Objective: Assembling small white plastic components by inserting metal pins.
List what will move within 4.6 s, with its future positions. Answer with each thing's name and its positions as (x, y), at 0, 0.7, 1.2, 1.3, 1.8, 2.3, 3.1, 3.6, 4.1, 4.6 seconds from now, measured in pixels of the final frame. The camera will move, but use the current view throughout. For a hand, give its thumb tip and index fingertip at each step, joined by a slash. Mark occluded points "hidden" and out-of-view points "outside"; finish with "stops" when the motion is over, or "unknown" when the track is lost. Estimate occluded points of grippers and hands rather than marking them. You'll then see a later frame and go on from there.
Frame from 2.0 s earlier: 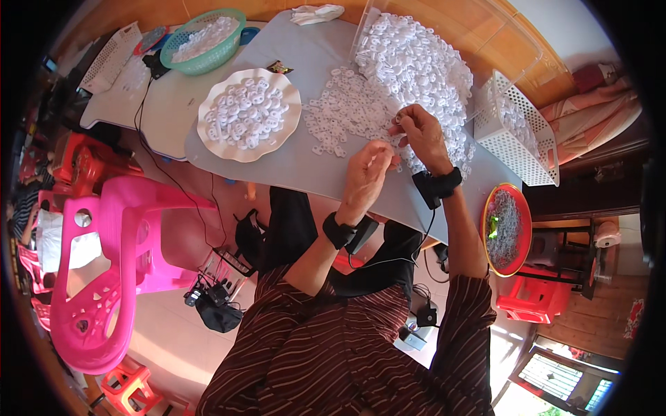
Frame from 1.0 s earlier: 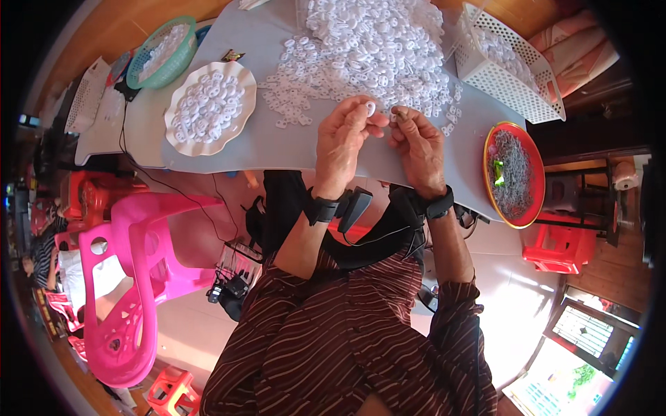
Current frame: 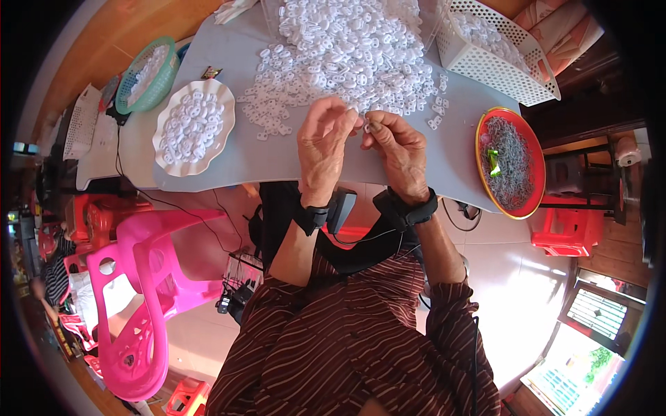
white plastic housing: (353, 110) (355, 116) (368, 119) (365, 120) (360, 125) (360, 136) (361, 140) (362, 132) hidden hidden
left hand: (352, 114)/(348, 104) (351, 113)/(353, 109) (357, 117)/(359, 112) (357, 117)/(357, 114) (348, 116)/(348, 124) (353, 125)/(350, 129) (353, 127)/(349, 134) (349, 124)/(351, 131) (351, 122)/(348, 137) (349, 123)/(344, 140)
right hand: (375, 126)/(367, 116) (369, 130)/(370, 122) (371, 127)/(369, 113) (372, 128)/(370, 114) (361, 137)/(359, 114) (352, 148)/(359, 130) (355, 148)/(360, 136) (357, 139)/(358, 132) (484, 32)/(477, 31) (469, 119)/(466, 115)

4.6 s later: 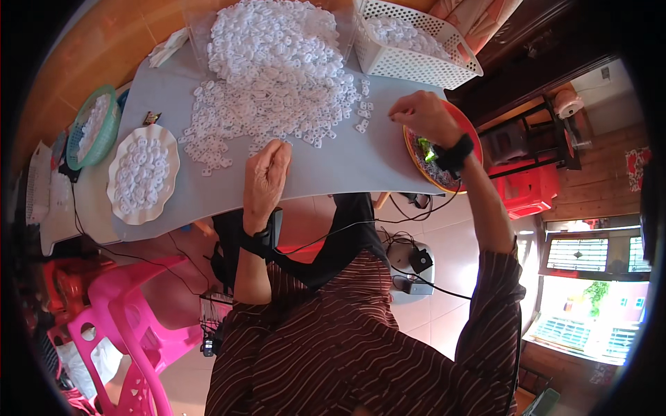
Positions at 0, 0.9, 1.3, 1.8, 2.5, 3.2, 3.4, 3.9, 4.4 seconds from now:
left hand: (285, 144)/(283, 161) (292, 147)/(286, 159) (291, 149)/(288, 158) (291, 147)/(286, 159) (293, 150)/(287, 161) (291, 148)/(286, 159) (297, 148)/(293, 157) (296, 150)/(294, 153) (300, 151)/(300, 152)
right hand: (398, 116)/(394, 113) (372, 112)/(375, 112) (376, 106)/(375, 103) (364, 113)/(364, 111) (346, 83)/(347, 82) (356, 116)/(358, 111) (338, 117)/(340, 112) (331, 144)/(329, 139) (330, 150)/(333, 143)

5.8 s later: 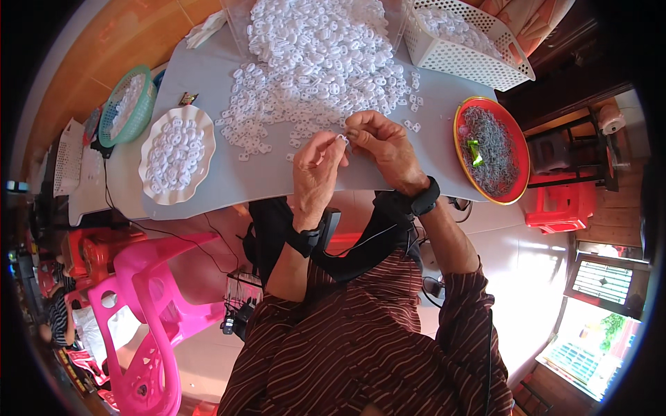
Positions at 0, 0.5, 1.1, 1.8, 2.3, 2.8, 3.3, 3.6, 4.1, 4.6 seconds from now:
left hand: (341, 141)/(345, 144) (344, 142)/(345, 145) (346, 145)/(347, 145) (348, 144)/(347, 146) (346, 145)/(349, 146) (349, 146)/(349, 147) (358, 146)/(355, 147) (350, 145)/(351, 142) (347, 143)/(348, 147) (337, 134)/(338, 128)
right hand: (354, 130)/(349, 125) (354, 131)/(350, 128) (358, 133)/(355, 127) (358, 133)/(361, 126) (357, 134)/(359, 127) (355, 133)/(354, 136) (360, 133)/(358, 141) (365, 130)/(357, 138) (354, 135)/(351, 140) (349, 69)/(345, 74)

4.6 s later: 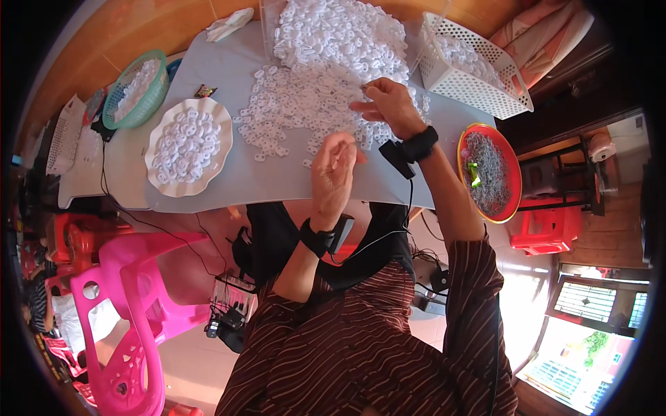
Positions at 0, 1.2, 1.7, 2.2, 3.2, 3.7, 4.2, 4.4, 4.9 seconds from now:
white plastic housing: hidden (360, 143) (366, 149) (356, 141) (359, 151) (363, 151) (365, 152) (363, 152) (362, 158)
flat white plastic cover: (363, 90) (378, 142) (378, 148) (368, 151) hidden hidden hidden hidden hidden
left hand: (354, 146)/(355, 140) (356, 146)/(357, 141) (366, 156)/(363, 153) (350, 146)/(353, 148) (351, 151)/(347, 156) (357, 147)/(354, 150) (358, 146)/(355, 153) (358, 146)/(353, 153) (356, 150)/(351, 159)
right hand: (366, 86)/(361, 90) (388, 140)/(375, 133) (390, 147)/(378, 141) (374, 153)/(362, 144) (364, 163)/(358, 144) (365, 161)/(365, 144) (366, 163)/(363, 145) (363, 164)/(361, 145) (354, 168)/(360, 153)

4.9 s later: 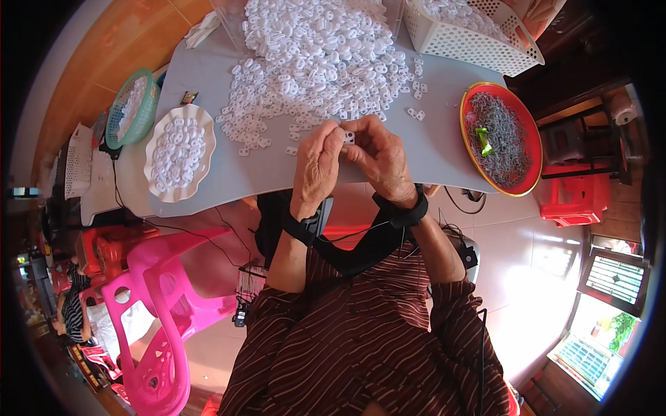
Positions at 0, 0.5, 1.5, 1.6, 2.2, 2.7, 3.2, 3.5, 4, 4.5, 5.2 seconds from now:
white plastic housing: hidden hidden hidden hidden hidden hidden hidden hidden hidden (344, 124) (357, 117)
left hand: (339, 129)/(337, 140) (339, 128)/(340, 143) (328, 126)/(339, 148) (329, 126)/(339, 149) (330, 124)/(339, 148) (329, 119)/(334, 112) (333, 116)/(342, 116) (321, 116)/(346, 130) (327, 121)/(332, 118) (340, 124)/(345, 124) (351, 117)/(358, 114)
right hand: (342, 148)/(347, 132) (344, 146)/(349, 137) (352, 81)/(348, 75) (353, 83)/(348, 78) (348, 83)/(344, 81) (343, 101)/(338, 99) (344, 118)/(340, 112) (343, 125)/(341, 119) (366, 128)/(361, 117) (468, 118)/(470, 115) (403, 94)/(412, 100)

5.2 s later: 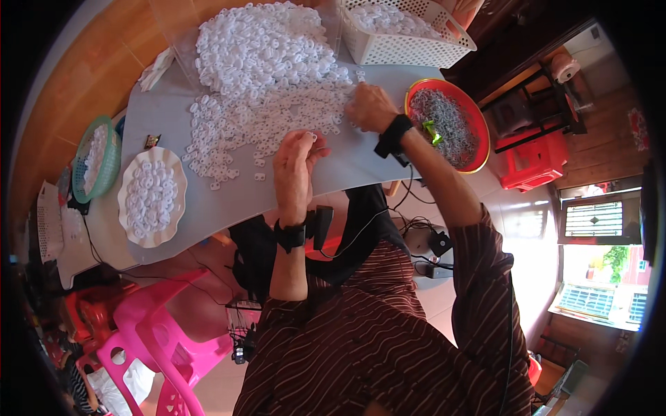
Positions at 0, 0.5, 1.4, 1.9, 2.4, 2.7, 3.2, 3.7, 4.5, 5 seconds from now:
white plastic housing: (312, 135) (301, 125) (345, 117) (324, 127) (303, 138) (302, 140) (307, 141) (304, 143) (305, 143) (309, 144)
small metal pin: hidden hidden hidden hidden hidden hidden hidden hidden (344, 131) (327, 137)
left hand: (307, 136)/(312, 133) (294, 127)/(299, 121) (337, 119)/(340, 117) (299, 112)/(303, 106) (297, 138)/(304, 135) (298, 140)/(304, 137) (305, 142)/(310, 142) stops
right hand: (349, 106)/(358, 110) (329, 88)/(338, 88) (422, 100)/(424, 96) (405, 84)/(405, 77) (341, 105)/(341, 102) (341, 108)/(340, 100) (314, 89)/(310, 87) (331, 79)/(328, 78) (352, 129)/(349, 127) (334, 139)/(336, 135)

